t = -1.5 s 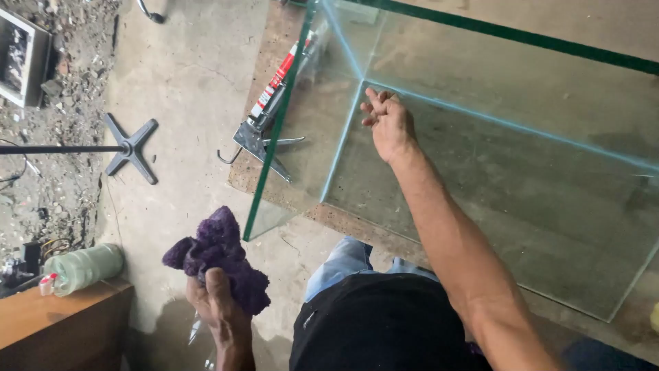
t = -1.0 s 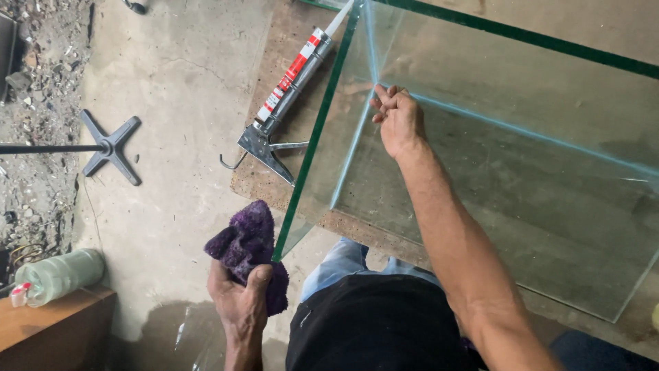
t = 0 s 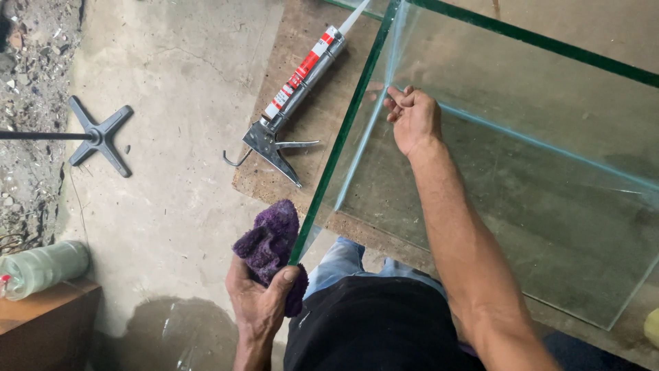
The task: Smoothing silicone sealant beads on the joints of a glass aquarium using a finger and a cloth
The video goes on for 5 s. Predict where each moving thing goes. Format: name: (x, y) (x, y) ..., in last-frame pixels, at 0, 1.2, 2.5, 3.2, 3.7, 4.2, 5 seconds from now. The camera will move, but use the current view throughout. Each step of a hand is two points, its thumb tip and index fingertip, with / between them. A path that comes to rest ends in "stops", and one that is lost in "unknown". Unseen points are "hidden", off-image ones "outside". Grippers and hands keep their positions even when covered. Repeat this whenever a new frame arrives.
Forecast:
purple cloth: (271, 249) (275, 250) (276, 249) (279, 248) (269, 281) (396, 256) (401, 269)
left hand: (290, 268)/(266, 233) (294, 266)/(273, 234) (294, 266)/(275, 236) (296, 265)/(277, 236) (250, 263)/(268, 267) (401, 259)/(393, 242) (396, 245)/(399, 273)
right hand: (405, 103)/(408, 97) (425, 93)/(430, 77) (419, 127)/(429, 116) (491, 103)/(503, 116) (441, 219)/(441, 218) (416, 284)/(407, 241) (507, 298)/(485, 268)

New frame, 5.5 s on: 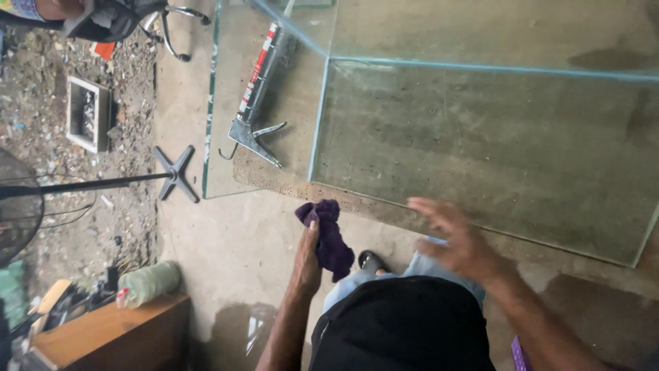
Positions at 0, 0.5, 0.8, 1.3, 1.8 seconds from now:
purple cloth: (327, 237) (308, 270) (353, 272) (368, 279) (327, 281)
left hand: (317, 225)/(326, 217) (255, 327)/(270, 304) (236, 331)/(255, 323) (211, 243)/(225, 240) (174, 146)/(205, 153)
right hand: (414, 248)/(412, 206) (311, 273)/(304, 252) (356, 273)/(353, 253) (363, 275)/(369, 269) (324, 272)/(331, 270)

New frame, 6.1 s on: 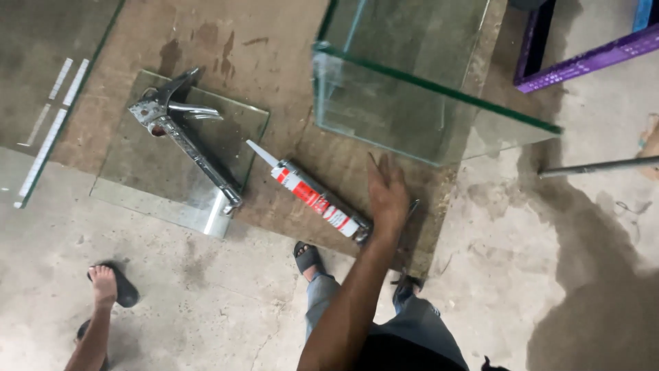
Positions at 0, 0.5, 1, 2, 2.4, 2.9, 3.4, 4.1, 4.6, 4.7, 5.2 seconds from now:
purple cloth: hidden hidden (624, 246) (658, 1) (588, 0) outside outside (553, 46) (503, 131) (492, 135) (472, 154)
left hand: (399, 168)/(373, 154) (534, 256)/(509, 243) (617, 197)/(583, 191) outside outside outside outside (537, 58)/(517, 78) (482, 131)/(464, 173) (472, 133)/(452, 166) (463, 147)/(457, 154)

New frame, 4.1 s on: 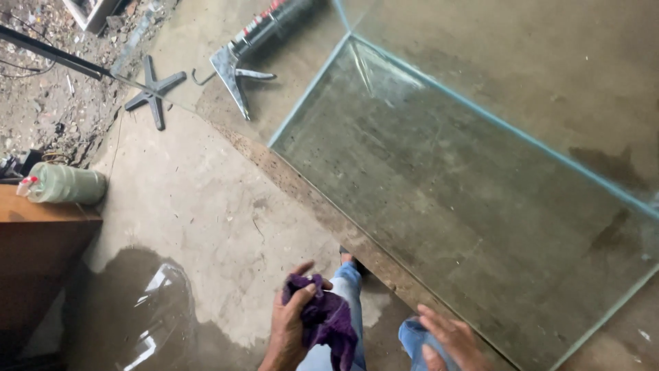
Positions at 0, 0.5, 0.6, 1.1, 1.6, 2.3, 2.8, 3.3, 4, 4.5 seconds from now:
purple cloth: (324, 317) (248, 196) (251, 186) (264, 190) (250, 167) (248, 167) (248, 169) (247, 170) (241, 167) (245, 171)
left hand: (315, 287)/(312, 265) (253, 170)/(234, 150) (258, 162)/(249, 147) (271, 178)/(277, 184) (258, 149)/(256, 126) (254, 150)/(256, 127) (251, 150)/(254, 128) (249, 156)/(251, 127) (241, 152)/(248, 127) (248, 158)/(250, 129)
right hand: (427, 345)/(424, 313) (366, 115)/(370, 109) (360, 85)/(362, 81) (355, 40)/(365, 46) (359, 37)/(364, 43) (347, 18)/(352, 21) outside/(354, 6) outside outside outside

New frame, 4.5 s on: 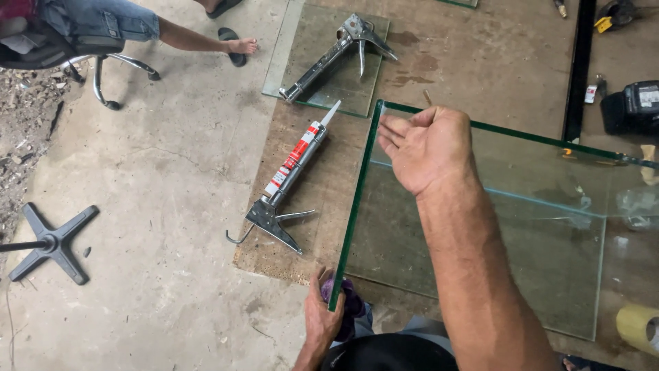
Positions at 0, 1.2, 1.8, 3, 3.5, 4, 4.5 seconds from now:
purple cloth: (345, 304) (346, 306) (346, 308) (331, 360) outside (438, 315) (414, 329)
left hand: (341, 292)/(324, 265) (340, 296)/(324, 271) (340, 294)/(322, 271) (313, 345)/(308, 338) (417, 360)/(398, 341) (410, 325)/(421, 299) (388, 306)/(396, 310)
right hand: (417, 128)/(402, 110) (420, 133)/(407, 87) (427, 127)/(386, 97) (494, 317)/(475, 297) (543, 338)/(538, 315) (467, 338)/(453, 304) (442, 249)/(417, 236)

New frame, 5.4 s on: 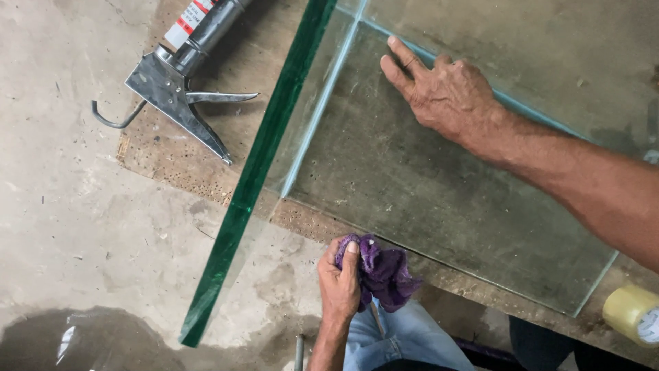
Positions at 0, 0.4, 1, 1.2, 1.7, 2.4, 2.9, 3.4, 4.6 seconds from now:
purple cloth: (379, 272) (380, 273) (379, 274) (381, 275) (382, 277) (380, 275) (380, 275) (374, 273) (387, 287)
left hand: (353, 244)/(362, 250) (351, 245)/(360, 251) (350, 246)/(360, 252) (351, 246)/(358, 259) (350, 249)/(356, 263) (350, 249)/(360, 258) (347, 249)/(356, 258) (339, 248)/(352, 254) (350, 273)/(367, 254)
right hand: (426, 79)/(385, 59) (432, 87)/(396, 68) (478, 112)/(441, 89) (503, 127)/(465, 101) (538, 150)/(524, 131) (434, 90)/(401, 62) (535, 142)/(507, 116) (614, 186)/(588, 163) (618, 305)/(643, 275)

